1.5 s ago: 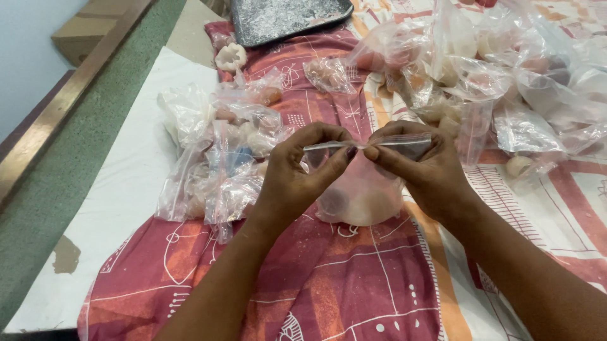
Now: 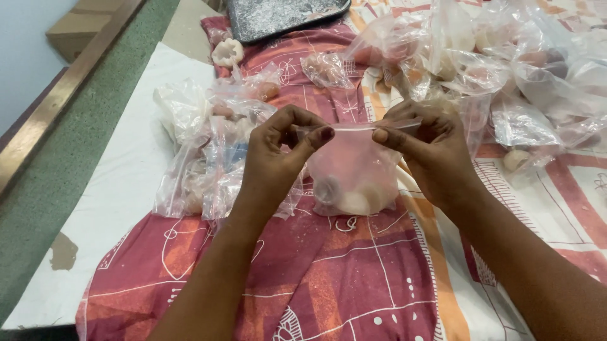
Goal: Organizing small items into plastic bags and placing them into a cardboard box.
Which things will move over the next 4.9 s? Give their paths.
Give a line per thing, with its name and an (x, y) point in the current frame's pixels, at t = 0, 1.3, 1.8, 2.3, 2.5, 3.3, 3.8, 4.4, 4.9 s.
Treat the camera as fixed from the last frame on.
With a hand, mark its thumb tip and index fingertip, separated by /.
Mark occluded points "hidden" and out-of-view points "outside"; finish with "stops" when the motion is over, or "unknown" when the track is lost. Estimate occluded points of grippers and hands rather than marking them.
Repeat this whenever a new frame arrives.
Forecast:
zip bag of cream and grey pieces: (354, 172) (363, 179) (362, 181) (363, 180) (366, 182) (359, 190) stops
left hand: (330, 135)/(322, 134) (345, 142)/(343, 123) (347, 143)/(357, 126) (334, 140)/(354, 133) (359, 146)/(356, 132) (356, 152)/(355, 138) (352, 153)/(349, 144) (351, 148)/(356, 139) (341, 152)/(357, 138)
right hand: (382, 137)/(384, 131) (375, 145)/(376, 131) (373, 145)/(373, 136) (373, 144)/(372, 140) (379, 139)/(377, 135) (371, 143)/(376, 139) (372, 145)/(372, 141) (377, 139)/(380, 141) (375, 142)/(376, 149)

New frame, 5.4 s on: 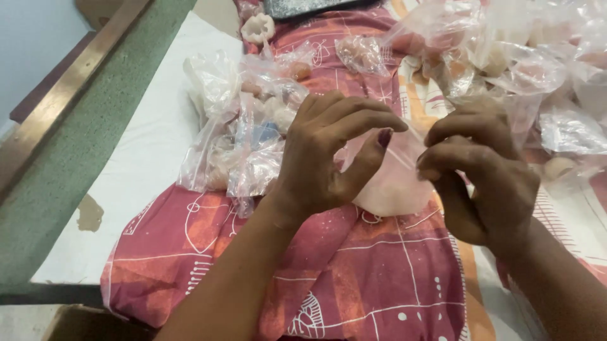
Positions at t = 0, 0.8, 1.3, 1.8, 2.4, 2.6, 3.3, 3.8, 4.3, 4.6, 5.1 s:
zip bag of cream and grey pieces: (391, 177) (412, 179) (412, 179) (416, 166) (400, 161) (399, 156) (402, 157) (395, 150) (401, 151) (404, 151) (400, 150)
left hand: (384, 142)/(393, 131) (399, 124)/(390, 140) (421, 140)/(437, 141) (403, 131)/(434, 124) (395, 117)/(416, 96) (422, 131)/(423, 88) (420, 118)/(419, 101) (408, 118)/(412, 102) (413, 113)/(401, 97) (412, 118)/(393, 98) (409, 122)/(384, 103)
right hand: (428, 154)/(433, 156) (476, 109)/(480, 104) outside (603, 159)/(605, 117) (452, 180)/(448, 156) (441, 146)/(439, 110) (435, 129)/(442, 118) (423, 131)/(439, 123) (422, 128)/(442, 125) (424, 130)/(445, 125) (432, 122)/(457, 123)

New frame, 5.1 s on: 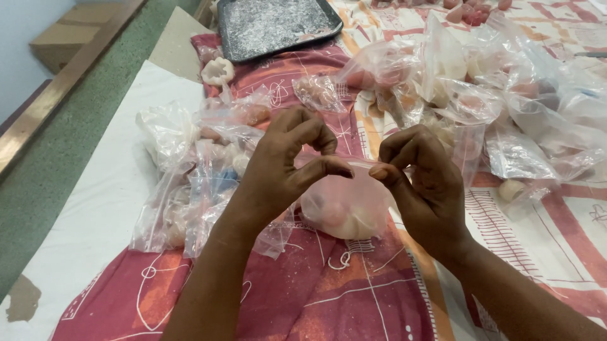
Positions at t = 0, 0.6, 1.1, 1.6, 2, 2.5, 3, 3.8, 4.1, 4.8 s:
left hand: (351, 172)/(326, 153) (351, 172)/(342, 159) (350, 173)/(343, 163) (351, 174)/(344, 160) (344, 170)/(339, 155) (342, 168)/(337, 156) (344, 172)/(340, 158) (357, 173)/(350, 159) (356, 171)/(348, 158) (354, 168)/(347, 153)
right hand: (373, 171)/(396, 171) (373, 174)/(375, 158) (368, 176)/(373, 159) (369, 175)/(371, 160) (380, 168)/(387, 154) (383, 168)/(386, 154) (375, 175)/(378, 159) (383, 173)/(382, 158) (388, 171)/(393, 164) (372, 173)/(378, 162)

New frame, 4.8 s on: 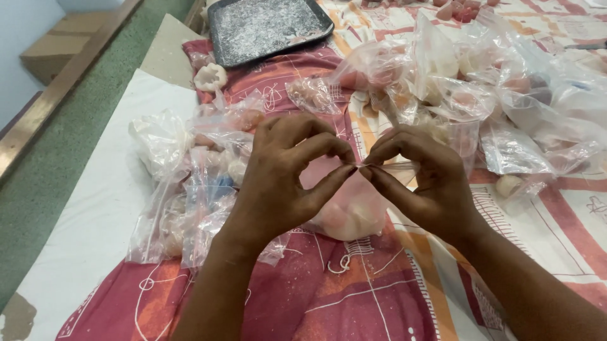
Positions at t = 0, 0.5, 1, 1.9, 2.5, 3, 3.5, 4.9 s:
zip bag of cream and grey pieces: (349, 206) (346, 202) (346, 199) (379, 159) (374, 169) (364, 178) (348, 191) (347, 201)
left hand: (349, 171)/(342, 157) (343, 169)/(332, 156) (333, 163)/(321, 151) (380, 175)/(365, 137) (342, 163)/(366, 143) (334, 164)/(336, 145) (307, 171)/(323, 163) (295, 190)/(309, 195)
right hand: (368, 175)/(373, 164) (369, 170)/(376, 161) (374, 168)/(381, 161) (399, 133)/(400, 133) (449, 101)/(427, 108) (382, 168)/(376, 161) (384, 180)/(376, 176) (383, 203)/(369, 193)

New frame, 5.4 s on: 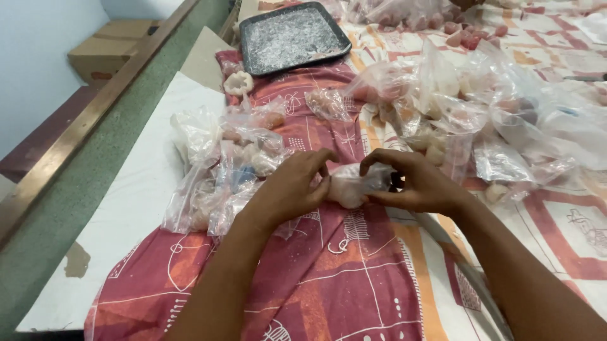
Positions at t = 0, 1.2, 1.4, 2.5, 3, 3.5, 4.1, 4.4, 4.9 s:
zip bag of cream and grey pieces: (357, 185) outside outside hidden hidden hidden hidden hidden hidden
zip bag of red pieces: (299, 158) (299, 158) (299, 158) (299, 158) (299, 158) (299, 158) (299, 158) (308, 169) (312, 173)
left hand: (327, 182)/(335, 161) outside outside outside unknown
right hand: (372, 202)/(362, 175) outside outside outside outside (328, 174)/(332, 144) (335, 172)/(325, 162) (335, 167)/(327, 148) (327, 172)/(338, 114)

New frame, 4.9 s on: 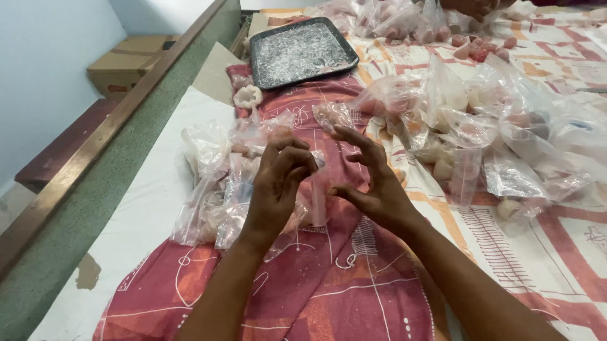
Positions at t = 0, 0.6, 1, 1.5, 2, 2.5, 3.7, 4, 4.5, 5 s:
zip bag of red pieces: (314, 192) (350, 193) (337, 194) (328, 198) (325, 200) (329, 196) (338, 192) (339, 183) (341, 193) (342, 189)
left hand: (305, 168)/(311, 159) (292, 155)/(313, 151) (329, 184)/(325, 183) (325, 183)/(323, 178) (323, 185)/(321, 177) (318, 175)/(316, 175) (319, 179)/(310, 178) (326, 184)/(317, 173) (313, 182)/(313, 176) (305, 179)/(320, 173)
right hand: (329, 189)/(339, 133) (364, 153)/(363, 151) (366, 148)/(365, 141) (340, 180)/(338, 173) (337, 182)/(335, 173) (348, 177)/(353, 170) (370, 176)/(375, 169) (372, 158)/(371, 155) (360, 175)/(350, 171) (364, 168)/(355, 165)

